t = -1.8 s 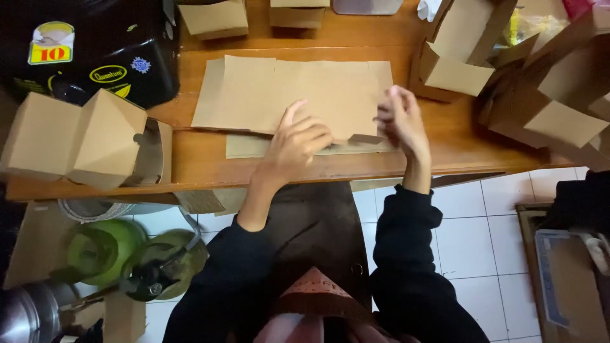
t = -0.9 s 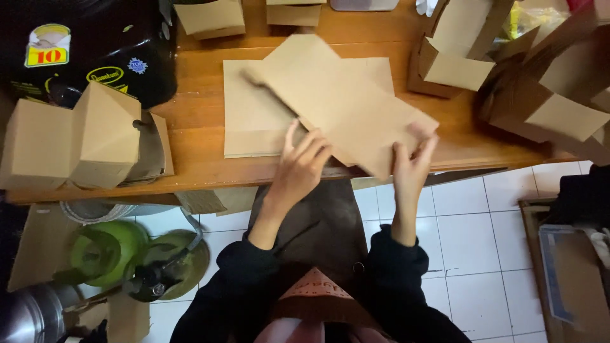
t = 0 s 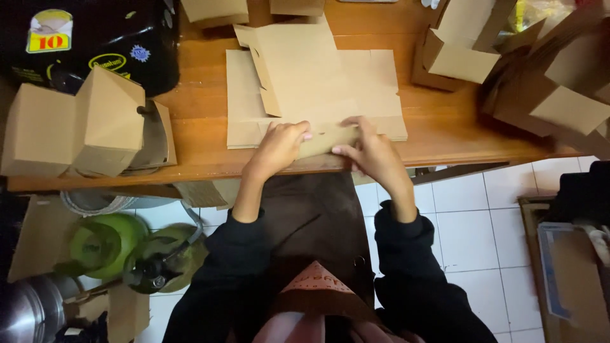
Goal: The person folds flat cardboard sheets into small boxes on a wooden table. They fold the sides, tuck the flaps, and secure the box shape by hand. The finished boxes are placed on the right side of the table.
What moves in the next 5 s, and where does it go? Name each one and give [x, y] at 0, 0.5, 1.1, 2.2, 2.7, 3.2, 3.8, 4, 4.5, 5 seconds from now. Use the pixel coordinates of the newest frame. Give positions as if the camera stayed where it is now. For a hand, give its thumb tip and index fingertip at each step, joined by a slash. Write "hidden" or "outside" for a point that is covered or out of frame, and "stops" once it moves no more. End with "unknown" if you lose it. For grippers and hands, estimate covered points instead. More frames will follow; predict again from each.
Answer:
brown die-cut cardboard box blank: [301, 93] [345, 113] [312, 106] [311, 92] [310, 93] [310, 90] [306, 89] [306, 78] [297, 88] [295, 86]
left hand: [304, 137]/[312, 135] [294, 168]/[302, 174] [255, 154]/[256, 132] [270, 125]/[278, 114] [272, 103]/[268, 106] [311, 110]/[298, 87] [310, 100]/[308, 97] [320, 89]/[319, 88] [314, 128]/[316, 125] [316, 106]/[315, 101]
right hand: [336, 151]/[341, 128] [351, 187]/[353, 179] [254, 144]/[257, 135] [277, 119]/[285, 119] [320, 148]/[312, 125] [308, 95]/[315, 92] [351, 130]/[348, 116] [359, 100]/[355, 92] [324, 132]/[329, 125] [354, 151]/[356, 99]

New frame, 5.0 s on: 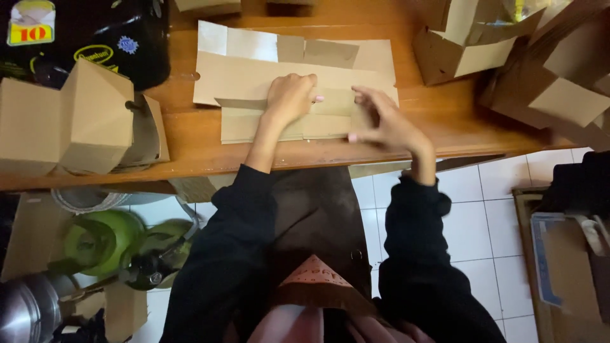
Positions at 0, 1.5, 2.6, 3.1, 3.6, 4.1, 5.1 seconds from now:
brown die-cut cardboard box blank: [291, 76] [311, 81] [315, 79] [314, 74] stops
left hand: [312, 97]/[311, 92] [262, 132]/[259, 125] [291, 130]/[280, 138] [302, 109]/[296, 118] [303, 111]/[294, 119] [301, 118]/[296, 123] [293, 123]/[298, 116]
right hand: [352, 143]/[353, 89] [374, 88]/[380, 71] [315, 139]/[320, 141] [305, 126]/[306, 138] [305, 127]/[305, 138] [301, 126]/[303, 131] [301, 126]/[304, 127]

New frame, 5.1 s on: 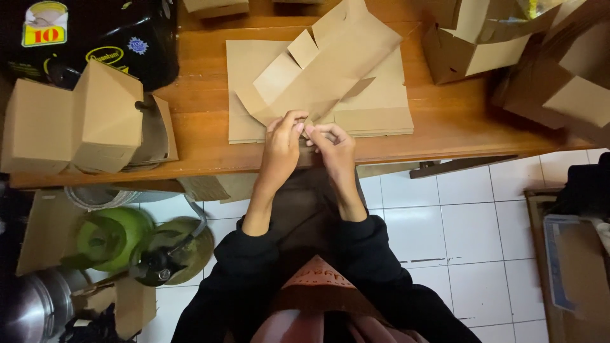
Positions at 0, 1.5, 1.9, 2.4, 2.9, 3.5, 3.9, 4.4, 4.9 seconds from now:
brown die-cut cardboard box blank: [321, 73] [321, 68] [314, 113] [291, 85] [307, 90] [269, 120] stops
left hand: [301, 124]/[306, 117] [309, 120]/[307, 120] [321, 191]/[325, 181] [340, 140]/[347, 127] [372, 127]/[387, 112] [346, 92]/[348, 98] [340, 94]/[341, 93] [339, 94]/[341, 96] [341, 98]/[344, 97]
right hand: [309, 128]/[312, 129] [323, 110]/[328, 98] [362, 147]/[362, 122] [380, 125]/[376, 115] [360, 138]/[378, 112] [356, 112]/[358, 114] [353, 104]/[350, 112] stops

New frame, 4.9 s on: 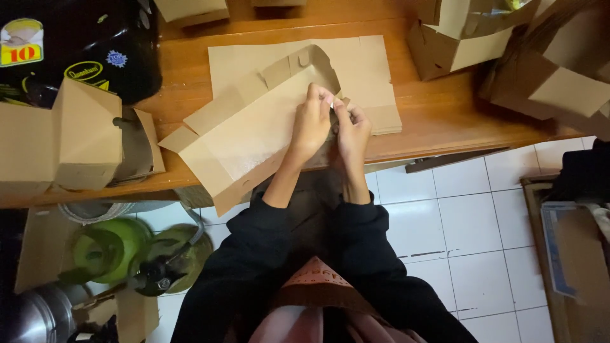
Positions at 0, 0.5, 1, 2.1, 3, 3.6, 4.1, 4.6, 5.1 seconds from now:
brown die-cut cardboard box blank: [255, 126] [254, 127] [255, 122] [274, 107] [305, 73] [296, 77] [296, 77] [270, 75] [276, 72]
left hand: [327, 98]/[330, 97] [323, 98]/[326, 96] [328, 106]/[340, 94] [297, 131]/[300, 129] [320, 97]/[321, 89] [314, 102]/[308, 91] [295, 125]/[295, 121] [296, 108]/[294, 90] [298, 94]/[297, 91]
right hand: [337, 105]/[335, 110] [335, 105]/[335, 103] [333, 96]/[336, 99] [332, 113]/[325, 126] [350, 88]/[354, 94] [327, 101]/[352, 78] [315, 96]/[319, 93] [299, 98]/[293, 89] [307, 125]/[324, 119]

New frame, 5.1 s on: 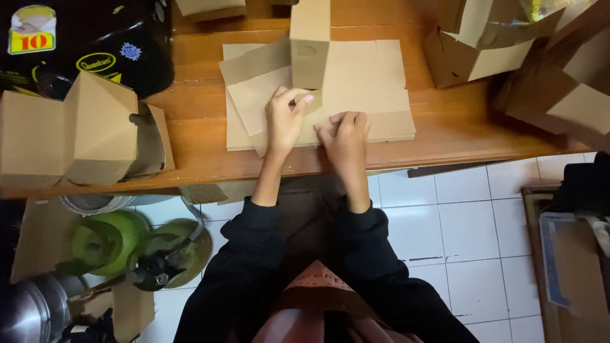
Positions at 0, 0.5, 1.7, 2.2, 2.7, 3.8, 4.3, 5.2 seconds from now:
brown die-cut cardboard box blank: [291, 74] [292, 81] [302, 69] [299, 72] [295, 75] [303, 75] [308, 75] [302, 83]
left hand: [311, 97]/[310, 94] [323, 100]/[318, 98] [329, 104]/[335, 93] [329, 110]/[333, 105] [322, 112]/[328, 97] [320, 119]/[336, 99] [324, 126]/[340, 101] [312, 121]/[316, 118]
right hand: [318, 129]/[336, 124] [333, 132]/[330, 118] [343, 102]/[341, 109] [340, 102]/[339, 109] [335, 102]/[336, 103] [333, 109]/[335, 107] [336, 110]/[337, 107] [342, 117]/[339, 106]

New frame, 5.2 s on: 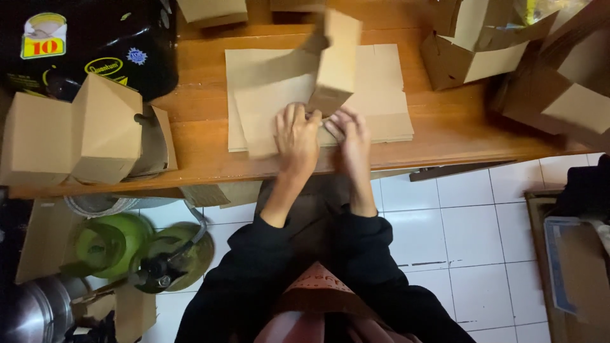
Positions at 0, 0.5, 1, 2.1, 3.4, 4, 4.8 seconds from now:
brown die-cut cardboard box blank: [303, 84] [301, 94] [299, 95] [306, 74] stops
left hand: [313, 121]/[317, 118] [272, 115]/[276, 112] [330, 146]/[333, 117] [309, 102]/[305, 98] [314, 97]/[312, 95] [316, 100]/[314, 99] [315, 102]/[315, 98]
right hand: [343, 118]/[340, 107] [344, 116]/[361, 79] [327, 131]/[340, 104] [351, 97]/[355, 96] [326, 102]/[330, 103] [324, 103]/[327, 103] [321, 106]/[323, 102]

